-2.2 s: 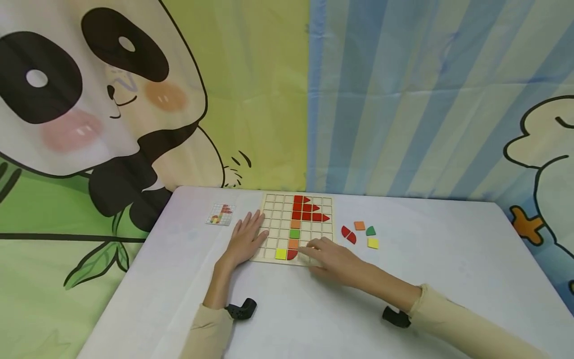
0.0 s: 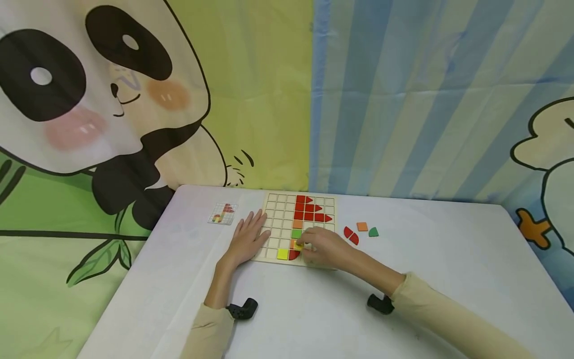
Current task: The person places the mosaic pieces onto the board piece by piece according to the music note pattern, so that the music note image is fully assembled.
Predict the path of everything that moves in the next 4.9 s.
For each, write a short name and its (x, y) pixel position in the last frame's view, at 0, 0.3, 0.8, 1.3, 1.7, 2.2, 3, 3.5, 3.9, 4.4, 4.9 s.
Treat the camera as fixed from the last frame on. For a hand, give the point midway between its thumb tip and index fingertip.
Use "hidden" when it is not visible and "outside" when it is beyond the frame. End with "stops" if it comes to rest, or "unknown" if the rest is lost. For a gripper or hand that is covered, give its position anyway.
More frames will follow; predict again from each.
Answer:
yellow square tile: (299, 245) (284, 245) stops
red quarter-circle tile: (354, 238) (354, 238) (354, 238) (354, 238) (354, 238) (354, 238) (354, 238) (356, 240) (332, 243) (287, 231) (285, 233)
right hand: (299, 252) (284, 250) (283, 249) (284, 249) (306, 266) (344, 276) (354, 246) (354, 248) (328, 248) (281, 237) (282, 237)

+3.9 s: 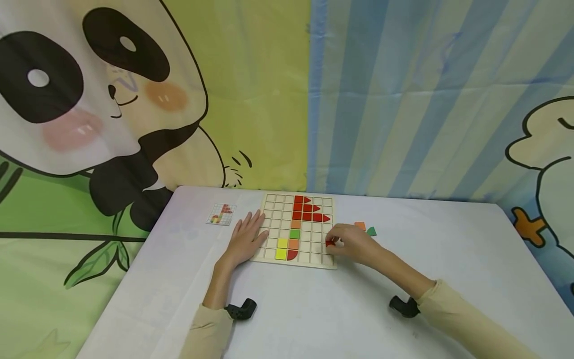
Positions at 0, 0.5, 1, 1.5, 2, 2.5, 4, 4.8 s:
red quarter-circle tile: (330, 242) (285, 231) stops
green quarter-circle tile: (371, 232) (371, 232) (371, 232) (371, 232) (371, 232) (371, 232) (369, 230) (351, 233)
right hand: (326, 248) (279, 237) (280, 237) (280, 238) (282, 240) (323, 283) (367, 238) (348, 237)

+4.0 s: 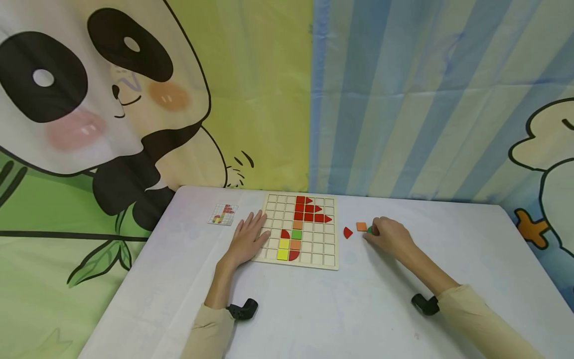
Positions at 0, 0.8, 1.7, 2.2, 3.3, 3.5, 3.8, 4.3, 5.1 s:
green quarter-circle tile: (371, 230) (353, 233) (272, 252) stops
right hand: (368, 239) (349, 238) (271, 260) (271, 261) (304, 293) (324, 291) (341, 278) (358, 232) (356, 228)

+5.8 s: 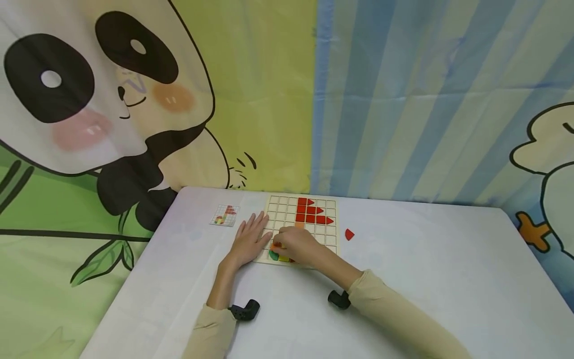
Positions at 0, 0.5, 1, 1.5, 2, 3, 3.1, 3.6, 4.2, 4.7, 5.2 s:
red quarter-circle tile: (349, 234) (349, 234) (349, 234) (349, 234) (349, 234) (348, 234) (345, 231) (290, 231) (277, 233) stops
right hand: (271, 252) (274, 246) (280, 252) (337, 272) (350, 253) (345, 238) (342, 236) (289, 237) (275, 240) stops

